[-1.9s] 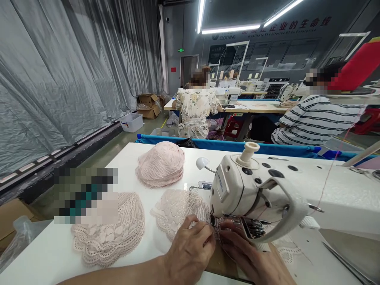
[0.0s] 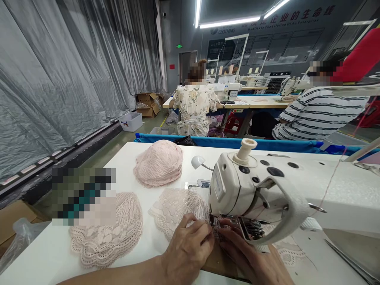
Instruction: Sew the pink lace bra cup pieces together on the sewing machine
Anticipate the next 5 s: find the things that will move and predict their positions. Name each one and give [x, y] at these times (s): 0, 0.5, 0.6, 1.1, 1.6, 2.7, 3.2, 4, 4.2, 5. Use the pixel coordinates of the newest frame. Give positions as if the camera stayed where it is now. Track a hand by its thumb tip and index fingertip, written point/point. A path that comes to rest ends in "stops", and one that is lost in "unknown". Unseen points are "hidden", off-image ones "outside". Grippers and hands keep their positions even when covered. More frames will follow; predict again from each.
left hand: [211, 235]/[215, 237] [211, 237]/[216, 238] [211, 237]/[216, 239] [214, 236]/[215, 239] [216, 239]/[218, 240] [216, 246]/[217, 241] [215, 237]/[214, 241] [217, 242]/[216, 238] stops
right hand: [229, 241]/[220, 230] [229, 239]/[219, 230] [229, 240]/[219, 230] [229, 240]/[221, 232] [225, 242]/[221, 232] [223, 251]/[215, 234] [223, 257]/[214, 246] [227, 245]/[220, 237] stops

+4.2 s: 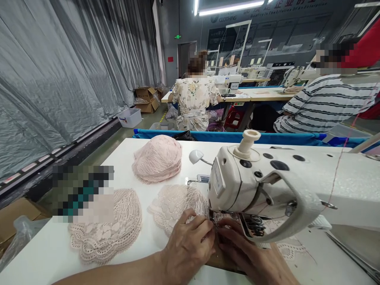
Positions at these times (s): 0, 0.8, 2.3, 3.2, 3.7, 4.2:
pink lace bra cup piece: [186, 207] [186, 207] [186, 207] [186, 206] [186, 201] [225, 259]
left hand: [218, 240]/[216, 232] [217, 238]/[218, 233] [216, 237]/[215, 234] [211, 229]/[213, 232] [213, 228]/[208, 217] [203, 253]/[208, 247]

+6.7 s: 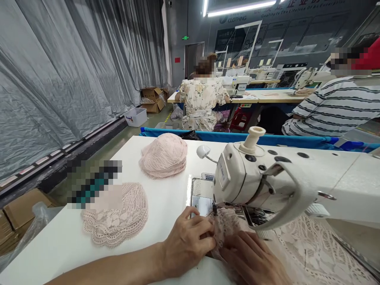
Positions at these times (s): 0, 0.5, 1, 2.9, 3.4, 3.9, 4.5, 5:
pink lace bra cup piece: [227, 231] [229, 231] [229, 228] [231, 228] [212, 272] [218, 278] [219, 254] [227, 254]
left hand: [213, 234]/[212, 243] [214, 234]/[215, 243] [222, 249]/[218, 244] [223, 241]/[224, 239] outside/[204, 275] [221, 271]/[210, 257] [206, 227]/[202, 233] [224, 242]/[227, 236]

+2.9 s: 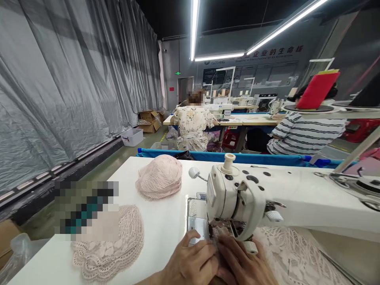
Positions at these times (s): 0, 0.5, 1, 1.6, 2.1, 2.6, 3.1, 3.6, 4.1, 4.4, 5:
pink lace bra cup piece: [224, 247] outside outside [217, 280] [224, 277] [216, 267] [210, 252] [211, 243] stops
left hand: [218, 259]/[219, 259] outside outside/[208, 282] [203, 249]/[199, 257] [219, 262]/[222, 257] [210, 249]/[213, 250] [203, 225]/[203, 225] [217, 271]/[215, 266] [211, 261]/[210, 267] [216, 262]/[214, 272] [213, 260]/[211, 273]
right hand: [220, 261]/[215, 250] [245, 255]/[255, 268] outside/[219, 275] [226, 248]/[230, 263] [228, 240]/[232, 253] [230, 275]/[219, 254] [224, 269]/[216, 245] [229, 269]/[222, 272] [235, 270]/[224, 270] [231, 265]/[228, 278] [241, 281]/[224, 279]

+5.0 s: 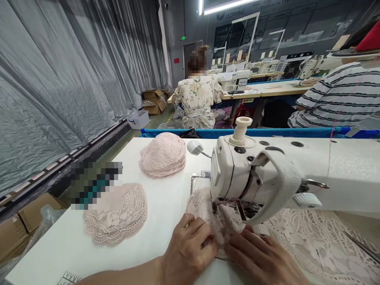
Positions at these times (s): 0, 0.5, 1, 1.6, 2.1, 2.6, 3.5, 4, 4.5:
pink lace bra cup piece: [214, 222] [213, 221] [213, 214] [211, 210] [213, 213] [214, 204] [195, 230] [165, 263] [171, 263]
left hand: [215, 236]/[213, 247] [214, 238]/[213, 250] [219, 237]/[217, 231] [220, 237]/[222, 215] [200, 220]/[200, 224] [197, 214]/[201, 217] [187, 252]/[192, 263] unknown
right hand: [244, 259]/[226, 253] [237, 261]/[225, 261] [225, 258]/[220, 228] [222, 250]/[220, 216] unknown

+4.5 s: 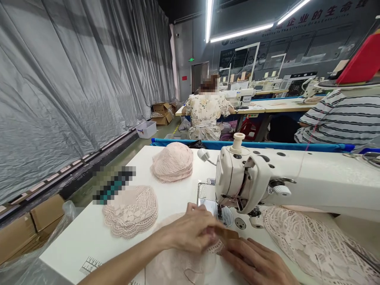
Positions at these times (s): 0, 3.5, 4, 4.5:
pink lace bra cup piece: [181, 253] [195, 202] [194, 198] [190, 209]
left hand: [211, 234]/[228, 230] [223, 225]/[220, 230] [219, 218]/[222, 215] [173, 227]/[176, 236]

